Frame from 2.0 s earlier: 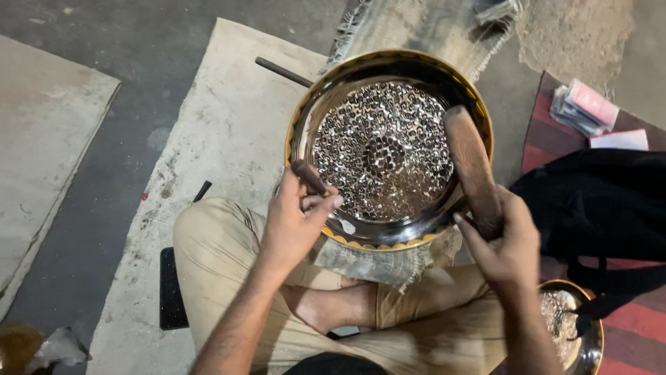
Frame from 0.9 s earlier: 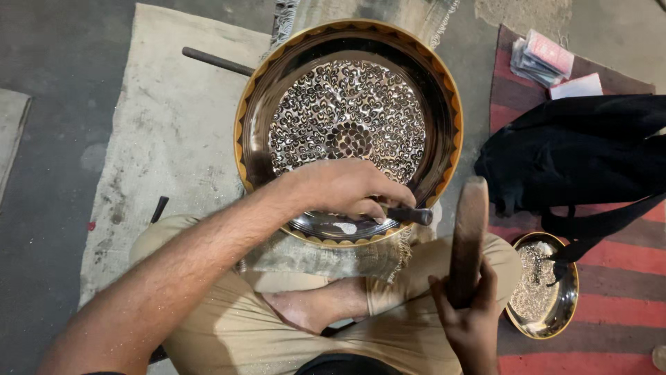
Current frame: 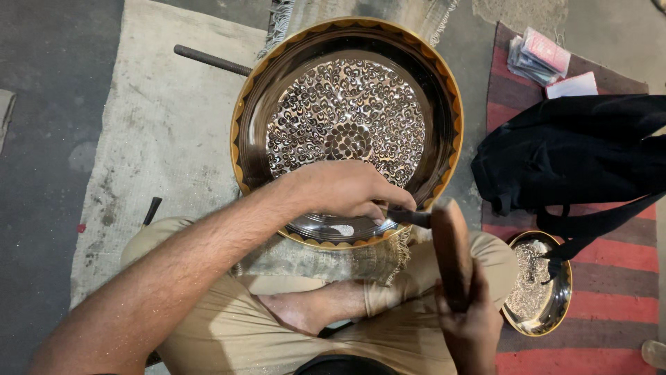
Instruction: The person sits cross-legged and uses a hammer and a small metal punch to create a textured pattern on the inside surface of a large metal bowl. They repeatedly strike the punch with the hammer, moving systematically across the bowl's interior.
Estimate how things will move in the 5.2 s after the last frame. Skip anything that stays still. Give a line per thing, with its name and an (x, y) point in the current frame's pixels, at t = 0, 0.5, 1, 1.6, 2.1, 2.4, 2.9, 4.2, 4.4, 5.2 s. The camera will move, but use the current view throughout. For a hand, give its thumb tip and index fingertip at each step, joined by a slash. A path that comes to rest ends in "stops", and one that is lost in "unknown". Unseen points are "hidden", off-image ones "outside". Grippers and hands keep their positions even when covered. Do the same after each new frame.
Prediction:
wooden mallet stick: (453, 258) (467, 283) (484, 284) (462, 276) (482, 286) (453, 264) (450, 261) (458, 273) (462, 279) (455, 271)
small metal punch: (406, 217) (406, 219) (403, 219) (399, 218) (396, 221) (397, 208) (395, 216) (390, 214) stops
left hand: (384, 227)/(417, 213) (382, 226)/(413, 212) (379, 225)/(410, 212) (376, 223)/(406, 211) (371, 223)/(402, 213) (378, 222)/(404, 204) (372, 226)/(403, 207) (369, 219)/(397, 207) stops

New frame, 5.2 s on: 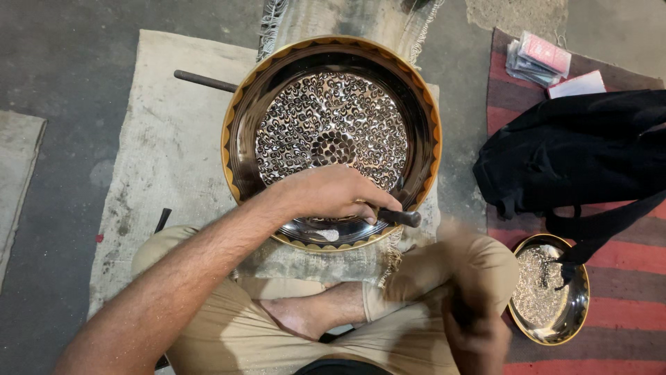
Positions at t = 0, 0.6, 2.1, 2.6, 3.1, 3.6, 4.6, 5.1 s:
wooden mallet stick: (466, 276) (464, 272) (470, 286) (449, 267) (471, 283) (449, 262) (446, 200) (454, 202)
small metal punch: (395, 217) (393, 217) (399, 216) (398, 216) (399, 215) (396, 211) (370, 196) (373, 195)
left hand: (376, 224)/(401, 210) (373, 222)/(400, 211) (378, 222)/(406, 208) (378, 223)/(405, 209) (380, 223)/(406, 209) (377, 218)/(402, 203) (354, 211)/(369, 185) (361, 213)/(374, 183)
right hand: (447, 297)/(484, 273) (438, 295)/(468, 273) (439, 294)/(476, 269) (437, 297)/(468, 270) (439, 299)/(472, 282) (446, 294)/(474, 269) (445, 234)/(463, 200) (455, 240)/(484, 206)

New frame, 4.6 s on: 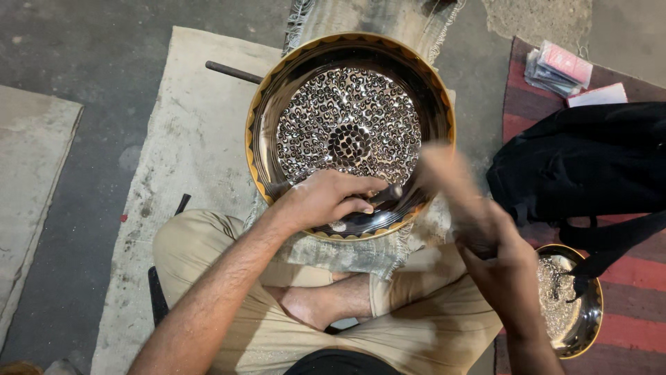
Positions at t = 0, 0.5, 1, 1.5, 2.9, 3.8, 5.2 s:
wooden mallet stick: (461, 203) (469, 206) (459, 205) (446, 210) (461, 211) (483, 199) (468, 221)
left hand: (369, 209)/(385, 184) (376, 211)/(390, 182) (375, 208)/(389, 181) (376, 210)/(391, 182) (380, 207)/(390, 180) (379, 206)/(389, 178) (384, 207)/(398, 181)
right hand: (458, 237)/(478, 203) (468, 243)/(499, 211) (469, 236)/(485, 202) (464, 242)/(485, 207) (482, 242)/(496, 210) (467, 237)/(486, 203) (490, 249)/(507, 221)

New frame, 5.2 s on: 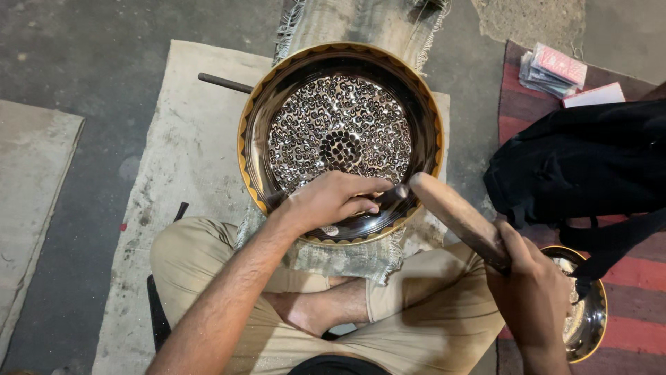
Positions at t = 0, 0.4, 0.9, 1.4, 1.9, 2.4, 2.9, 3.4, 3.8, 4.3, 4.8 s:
wooden mallet stick: (463, 224) (472, 214) (470, 229) (455, 163) (453, 196) (556, 230) (448, 225) (493, 236) (492, 236) (487, 248) (522, 258)
small metal punch: (390, 197) (392, 195) (365, 190) (369, 178) (389, 205) (395, 199) (391, 201) (393, 201) (392, 202) (393, 202) (398, 207)
left hand: (378, 211)/(391, 185) (377, 212)/(392, 186) (365, 213)/(370, 184) (372, 206)/(371, 170) (376, 216)/(392, 191) (380, 216)/(396, 191) (378, 215)/(397, 189) (375, 217)/(395, 191) (374, 217)/(395, 194) (373, 213)/(396, 194) (378, 219)/(402, 200)
right hand: (485, 251)/(501, 223) (472, 245)/(498, 220) (465, 266)/(485, 234) (426, 206)/(445, 190) (422, 242)/(450, 214) (460, 261)/(484, 241) (456, 257)/(476, 232) (452, 263)/(470, 245) (454, 267)/(473, 244) (460, 266)/(481, 246) (461, 271)/(488, 261)

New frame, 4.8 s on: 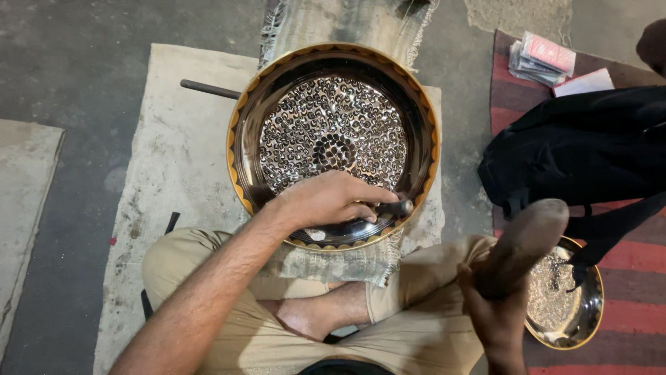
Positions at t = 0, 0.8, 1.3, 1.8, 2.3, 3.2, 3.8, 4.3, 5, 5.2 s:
wooden mallet stick: (518, 252) (460, 274) (487, 291) (458, 278) (449, 276) (483, 292) (454, 271) (473, 267) (443, 264) (443, 266)
small metal punch: (393, 208) (402, 222) (404, 225) (402, 226) (402, 227) (401, 225) (397, 219) stops
left hand: (373, 221)/(397, 201) (378, 229)/(408, 216) (379, 230)/(412, 217) (377, 231)/(408, 220) (376, 229)/(409, 221) (378, 232)/(408, 221) (377, 229)/(403, 212) stops
right hand: (458, 268)/(485, 256) (435, 310)/(465, 282) (439, 297)/(466, 274) (430, 305)/(467, 278) (435, 309)/(464, 279) (443, 312)/(489, 289) (452, 307)/(480, 274) (443, 289)/(472, 264) (436, 293)/(462, 267) (437, 304)/(464, 269)

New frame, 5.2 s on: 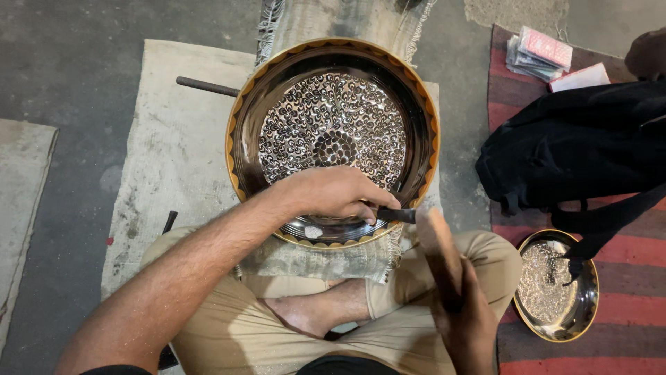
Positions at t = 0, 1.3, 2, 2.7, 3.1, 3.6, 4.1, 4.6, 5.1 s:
wooden mallet stick: (441, 260) (458, 271) (481, 285) (462, 167) (446, 144) (451, 155) (498, 77) (416, 129) (430, 108)
small metal punch: (394, 215) (397, 217) (395, 217) (210, 185) (281, 152) (328, 134) (329, 135) (330, 145) (334, 136)
left hand: (376, 224)/(401, 209) (374, 225)/(402, 212) (372, 225)/(399, 213) (242, 205)/(231, 179) (301, 181)/(292, 150) (334, 154)/(327, 120) (333, 151)/(328, 116) (340, 154)/(331, 128) (339, 158)/(334, 125)
right hand: (435, 298)/(461, 263) (436, 299)/(472, 270) (441, 299)/(471, 266) (428, 214)/(457, 182) (422, 191)/(453, 153) (437, 202)/(461, 165) (452, 139)/(482, 92) (452, 158)/(448, 101) (453, 159)/(451, 106)

